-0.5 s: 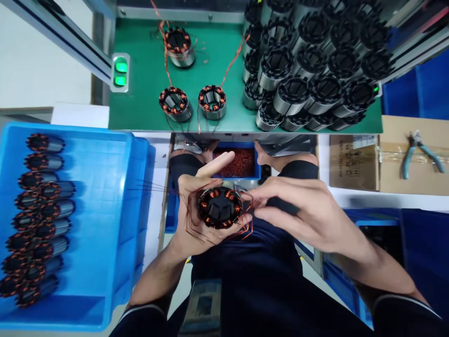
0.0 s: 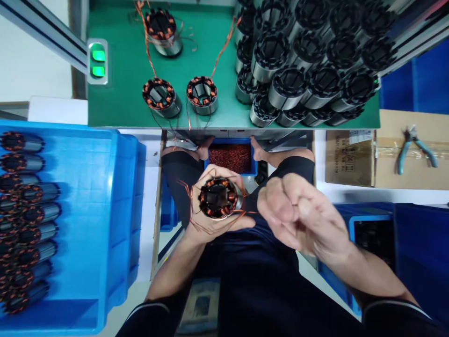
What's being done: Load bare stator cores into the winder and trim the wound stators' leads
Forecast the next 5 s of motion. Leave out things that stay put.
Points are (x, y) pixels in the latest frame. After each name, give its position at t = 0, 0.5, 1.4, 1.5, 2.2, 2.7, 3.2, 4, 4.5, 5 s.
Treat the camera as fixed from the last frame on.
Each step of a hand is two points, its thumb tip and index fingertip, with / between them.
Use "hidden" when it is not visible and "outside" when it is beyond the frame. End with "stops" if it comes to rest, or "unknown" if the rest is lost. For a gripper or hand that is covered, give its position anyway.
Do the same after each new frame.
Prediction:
copper-wound stator: (219, 198) (223, 199) (226, 212) (228, 214) (238, 222) (249, 260) (228, 223) (240, 231) (241, 219) (246, 225)
left hand: (244, 215)/(216, 183) (236, 193)/(216, 178) (238, 230)/(225, 199) (238, 233)/(223, 196) (256, 243)/(233, 202) (249, 280)/(252, 229) (242, 239)/(223, 206) (241, 232)/(235, 212) (230, 216)/(230, 203) (239, 214)/(235, 205)
right hand: (278, 221)/(272, 232) (260, 212)/(250, 200) (262, 267)/(233, 229) (260, 238)/(239, 235) (245, 204)/(249, 218) (246, 238)/(249, 234) (270, 235)/(260, 233) (247, 244)/(238, 226) (254, 205)/(235, 178) (244, 213)/(223, 177)

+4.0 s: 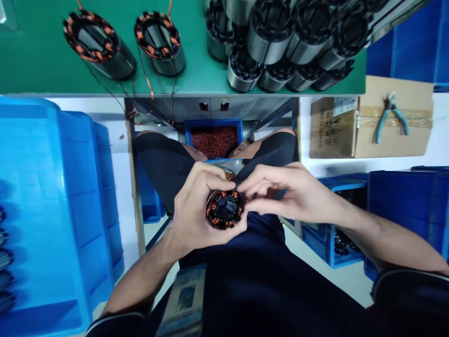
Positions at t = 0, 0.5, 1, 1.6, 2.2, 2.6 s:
copper-wound stator: (225, 208) (227, 197) (232, 201) (229, 204) (246, 209) (258, 218)
left hand: (228, 209)/(218, 187) (216, 195)/(214, 181) (225, 191)/(219, 181) (207, 179)/(228, 228) (248, 214)/(246, 213) (245, 214)/(251, 218)
right hand: (232, 220)/(223, 202) (240, 180)/(217, 151) (229, 189)/(202, 150) (242, 199)/(250, 216) (255, 200)/(282, 212) (256, 223)/(254, 225)

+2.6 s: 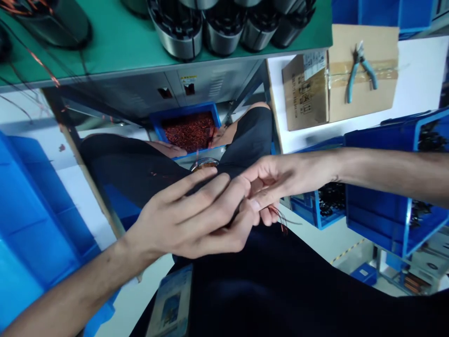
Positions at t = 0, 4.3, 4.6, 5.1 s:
copper-wound stator: hidden (173, 198) (178, 183) (181, 178)
right hand: (230, 215)/(233, 214) (197, 206)/(186, 169) (191, 210)/(197, 193) (197, 217)/(194, 210)

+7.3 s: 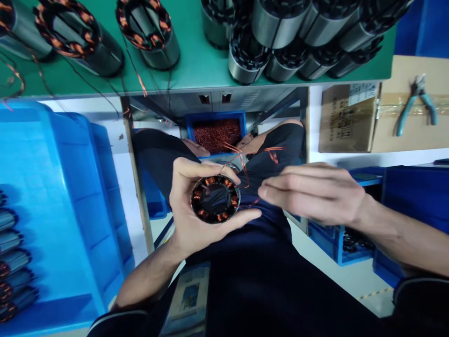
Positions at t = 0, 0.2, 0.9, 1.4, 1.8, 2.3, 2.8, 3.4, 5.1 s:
copper-wound stator: (215, 198) (213, 202) (220, 197) (246, 210) (237, 208) (222, 228) (244, 195) (256, 196) (230, 179)
left hand: (244, 212)/(208, 175) (229, 201)/(203, 177) (218, 195)/(214, 179) (238, 199)/(237, 186) (235, 197)/(233, 185) (245, 239)/(223, 195) (225, 226)/(219, 197) (242, 206)/(251, 195) (230, 194)/(214, 152)
right hand: (244, 199)/(241, 196) (248, 178)/(244, 177) (243, 164)/(242, 165) (244, 191)/(219, 181) (237, 188)/(218, 187) (242, 215)/(249, 224) (241, 191)/(254, 199) (272, 201)/(267, 200) unknown

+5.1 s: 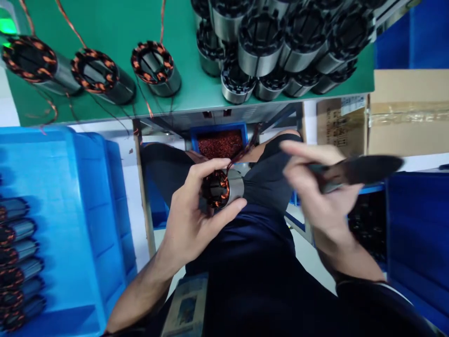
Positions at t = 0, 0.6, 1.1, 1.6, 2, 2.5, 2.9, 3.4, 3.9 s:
copper-wound stator: (223, 188) (220, 193) (192, 176) (193, 186) (197, 187) (205, 170) (198, 165) (206, 183) (209, 185)
teal-handled cutting pliers: hidden (251, 181) (229, 194) (223, 199) (226, 197) (220, 169) (208, 155) (211, 175) (233, 186)
left hand: (224, 202)/(208, 164) (206, 205)/(195, 195) (176, 182)/(176, 160) (184, 199)/(182, 171) (194, 200)/(187, 173) (192, 172)/(187, 159) (182, 159)/(179, 155) (180, 191)/(189, 169) (197, 200)/(198, 171)

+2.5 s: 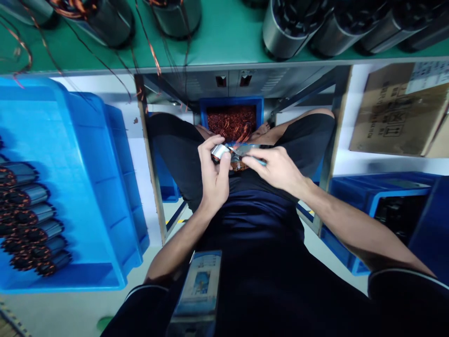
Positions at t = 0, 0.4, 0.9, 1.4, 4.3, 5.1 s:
copper-wound stator: (223, 153) (212, 145) (227, 170) (235, 175) (234, 184) (209, 174)
teal-handled cutting pliers: (247, 154) (227, 135) (247, 167) (279, 187) (263, 181) hidden
left hand: (210, 154)/(203, 138) (196, 137)/(191, 131) (198, 177)/(206, 151) (220, 192)/(220, 155) (213, 180)/(212, 169) (216, 216)/(191, 193)
right hand: (223, 159)/(223, 163) (206, 135)/(210, 145) (221, 184)/(218, 181) (265, 191)/(234, 167) (249, 179)/(223, 161) unknown

